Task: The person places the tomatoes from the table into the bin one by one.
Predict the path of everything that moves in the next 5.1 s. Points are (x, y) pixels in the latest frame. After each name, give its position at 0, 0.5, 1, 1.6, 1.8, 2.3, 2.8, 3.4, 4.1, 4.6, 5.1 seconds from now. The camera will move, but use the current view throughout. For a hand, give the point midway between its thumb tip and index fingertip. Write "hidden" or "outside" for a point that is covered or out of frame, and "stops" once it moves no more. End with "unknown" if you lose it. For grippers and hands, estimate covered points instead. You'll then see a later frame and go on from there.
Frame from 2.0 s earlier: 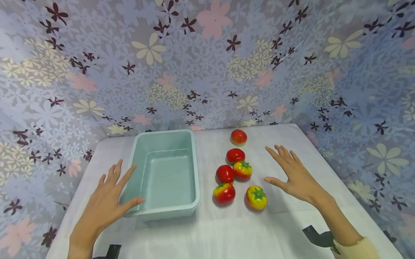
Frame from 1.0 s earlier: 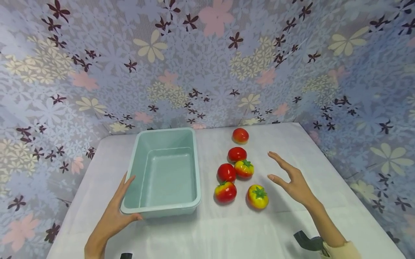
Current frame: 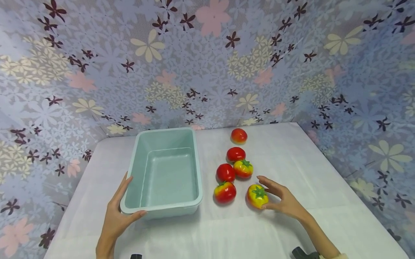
red and yellow tomato: (257, 196) (258, 196) (257, 194) (247, 172) (238, 168) (214, 161) (192, 160) (182, 164) (167, 192) stops
right hand: (264, 190) (261, 193) (262, 190) (254, 170) (247, 165) (223, 157) (203, 157) (193, 161) (193, 161) (202, 160) (221, 165)

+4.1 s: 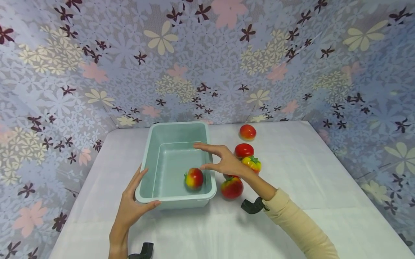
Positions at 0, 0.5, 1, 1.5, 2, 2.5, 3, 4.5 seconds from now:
red and yellow tomato: (231, 188) (231, 188) (231, 188) (231, 188) (231, 188) (235, 192) (236, 188) (232, 164)
right hand: (203, 156) (211, 156) (231, 162) (238, 173) (242, 180) (240, 189) (241, 189) (238, 164)

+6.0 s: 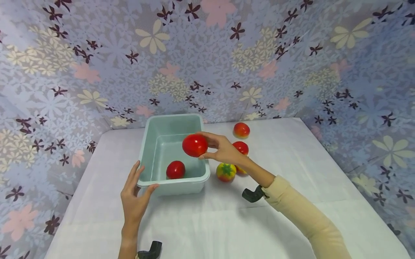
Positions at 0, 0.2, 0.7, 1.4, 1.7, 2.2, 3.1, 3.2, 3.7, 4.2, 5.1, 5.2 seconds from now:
red and yellow tomato: (195, 145) (195, 146) (195, 147) (188, 172) stops
red and yellow tomato: (226, 172) (226, 172) (226, 172) (226, 172) (226, 172) (223, 167) (225, 159) (226, 158) (223, 150) (210, 149) (187, 155) (188, 155)
right hand: (203, 144) (202, 146) (204, 147) (226, 160) (228, 167) (230, 169) (234, 157) (236, 155) (233, 145) (221, 141) (198, 149) (198, 151)

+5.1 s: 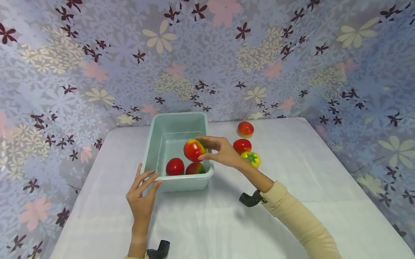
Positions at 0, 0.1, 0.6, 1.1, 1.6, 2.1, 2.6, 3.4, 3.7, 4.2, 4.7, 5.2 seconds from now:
red and yellow tomato: (195, 150) (195, 151) (198, 154) (196, 160) stops
right hand: (203, 147) (203, 149) (205, 151) (210, 152) (224, 149) (237, 148) (245, 150) (253, 151) (254, 151) (257, 155) stops

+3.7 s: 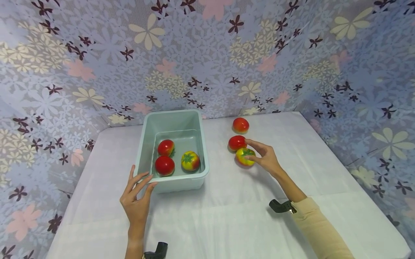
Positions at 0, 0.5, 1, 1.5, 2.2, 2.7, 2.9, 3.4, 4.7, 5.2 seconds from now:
red and yellow tomato: (245, 158) (245, 156) (246, 156) (245, 155) (245, 153) (245, 148) (246, 146) (245, 140) (223, 139) (211, 139)
right hand: (250, 148) (253, 152) (252, 155) (252, 154) (252, 151) (253, 145) (254, 143) (254, 138) (232, 137) (219, 137)

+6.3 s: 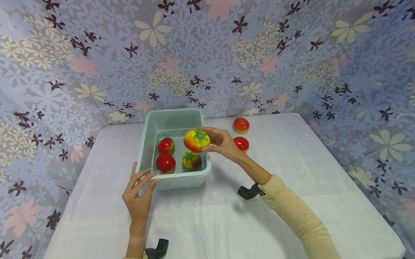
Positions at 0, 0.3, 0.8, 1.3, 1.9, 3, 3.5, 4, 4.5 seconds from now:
red and yellow tomato: (196, 140) (196, 141) (171, 171) stops
right hand: (205, 138) (204, 138) (207, 136) (207, 137) (216, 134) (241, 130) (246, 132) (247, 140) (246, 141)

